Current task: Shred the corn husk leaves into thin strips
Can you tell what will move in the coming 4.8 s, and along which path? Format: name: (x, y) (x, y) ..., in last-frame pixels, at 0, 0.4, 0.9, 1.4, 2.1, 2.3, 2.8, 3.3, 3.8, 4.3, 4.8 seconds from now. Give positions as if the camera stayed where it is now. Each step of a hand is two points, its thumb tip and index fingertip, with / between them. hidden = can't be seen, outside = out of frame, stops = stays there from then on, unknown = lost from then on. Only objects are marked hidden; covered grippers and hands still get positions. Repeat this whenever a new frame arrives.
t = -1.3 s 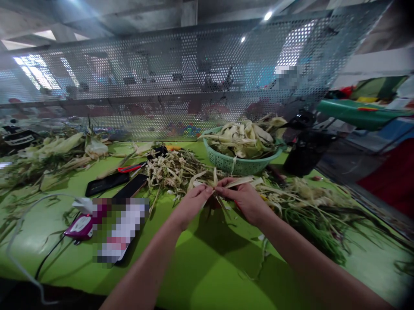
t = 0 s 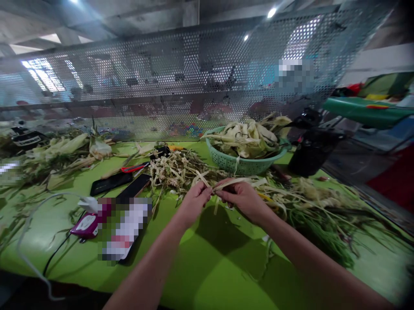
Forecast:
left hand: (214, 188)/(215, 193) (217, 190)/(220, 194) (214, 187)/(214, 195) (210, 185)/(209, 191) (212, 190)/(208, 187) (214, 189)/(211, 188) (212, 189)/(212, 190) (211, 198)/(213, 201) (211, 189)/(215, 190) (214, 195)/(216, 200) (217, 202)/(217, 208)
right hand: (216, 191)/(217, 191) (219, 186)/(221, 190) (221, 183)/(221, 191) (217, 190)/(216, 190) (213, 202)/(208, 202) (219, 189)/(219, 189) (216, 190)/(219, 185) (218, 192)/(216, 191) (223, 182)/(226, 184) (216, 194)/(212, 192) (216, 192)/(218, 190)

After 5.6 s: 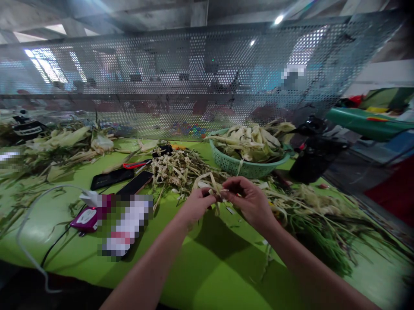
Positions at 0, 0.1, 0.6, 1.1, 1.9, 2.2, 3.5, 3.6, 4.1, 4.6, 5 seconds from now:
left hand: (225, 194)/(223, 199) (225, 194)/(223, 199) (220, 199)/(216, 203) (213, 203)/(213, 206) (215, 207)/(218, 207) (215, 206)/(220, 204) (223, 192)/(223, 193) (223, 192)/(226, 191) (225, 206)/(227, 208) (220, 193)/(221, 195) (212, 184)/(211, 193)
right hand: (222, 191)/(221, 186) (222, 191)/(221, 190) (222, 194)/(222, 200) (220, 197)/(221, 203) (221, 200)/(216, 199) (220, 199)/(212, 194) (223, 188)/(225, 192) (225, 186)/(226, 191) (221, 192)/(222, 192) (230, 181)/(232, 178) (222, 188)/(227, 196)

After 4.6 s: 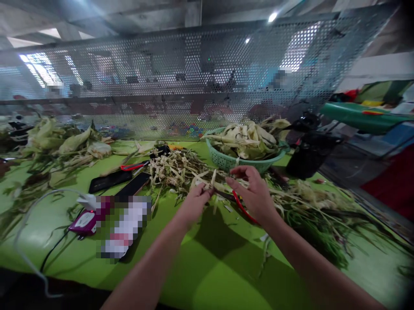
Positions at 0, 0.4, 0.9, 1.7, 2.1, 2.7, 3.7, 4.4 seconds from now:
woven corn husk strips: (213, 188) (211, 186) (209, 186) (208, 186) (210, 185) (211, 188) (212, 186) (220, 197)
left hand: (216, 191)/(217, 194) (208, 183)/(208, 192) (209, 182)/(210, 183) (211, 184)/(209, 181) (209, 182)/(211, 182) (210, 183)/(211, 188) (214, 185)/(218, 190) (229, 209)/(230, 214)
right hand: (226, 179)/(228, 176) (219, 187)/(223, 195) (215, 191)/(216, 192) (212, 201)/(216, 206) (220, 187)/(217, 184) (218, 187)/(218, 188) (224, 179)/(220, 176) (219, 189)/(221, 192)

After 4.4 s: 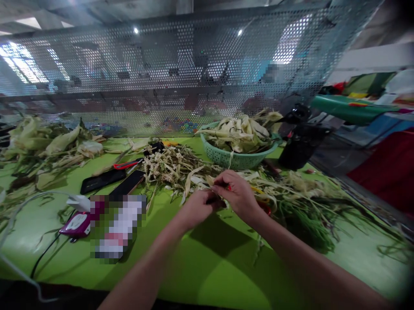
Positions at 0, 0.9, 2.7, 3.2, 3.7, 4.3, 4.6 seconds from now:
woven corn husk strips: (215, 191) (205, 180) (203, 182) (204, 179) (210, 180) (213, 183) (214, 183)
left hand: (224, 202)/(225, 208) (201, 176)/(200, 176) unknown
right hand: (214, 183)/(216, 187) (214, 180)/(217, 183) (204, 186)/(212, 194) (208, 187)/(209, 186) (211, 181)/(215, 178) (215, 179)/(212, 180) (216, 181)/(217, 182)

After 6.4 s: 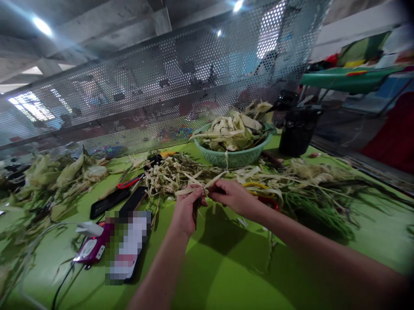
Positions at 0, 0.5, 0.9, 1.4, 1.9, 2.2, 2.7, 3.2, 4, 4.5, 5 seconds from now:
left hand: (203, 188)/(200, 188) (214, 196)/(209, 190) (209, 189)/(207, 189) (205, 187)/(204, 192) (202, 200)/(203, 200) (200, 193)/(199, 195) (207, 193)/(205, 191) (203, 187)/(201, 193) (209, 189)/(209, 191) (205, 186)/(204, 188) (199, 184)/(198, 189)
right hand: (209, 195)/(210, 196) (211, 184)/(214, 188) (208, 186)/(211, 188) (207, 198)/(211, 202) (203, 203)/(196, 204) (204, 200)/(202, 199) (213, 188)/(210, 187) (213, 192)/(205, 192) (211, 189)/(211, 189) (210, 191)/(213, 188) (207, 189)/(205, 190)

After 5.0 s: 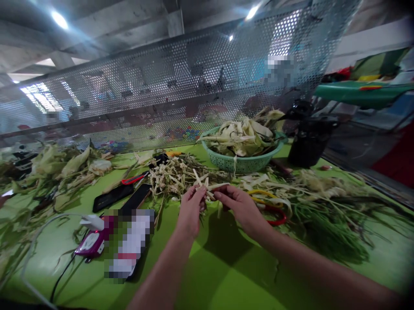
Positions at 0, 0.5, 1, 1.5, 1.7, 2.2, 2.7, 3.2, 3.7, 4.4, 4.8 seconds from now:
woven corn husk strips: (208, 189) (215, 194) (218, 192) (214, 196) (214, 198) (214, 199) (213, 200) (213, 200) (214, 201) (212, 192) (205, 192)
left hand: (208, 187)/(206, 192) (217, 200)/(219, 202) (223, 196)/(226, 198) (224, 198)/(219, 203) (221, 200)/(216, 205) (217, 205)/(213, 209) (216, 208)/(217, 211) (219, 208)/(220, 209) (219, 206)/(215, 210) (215, 193)/(213, 195) (204, 185)/(205, 184)
right hand: (215, 192)/(213, 194) (219, 195)/(216, 194) (220, 188)/(221, 187) (217, 195)/(215, 193) (218, 197)/(217, 198) (220, 200)/(218, 202) (222, 202)/(216, 203) (219, 201)/(214, 198) (218, 201)/(215, 202) (219, 194)/(218, 191) (211, 206)/(206, 206)

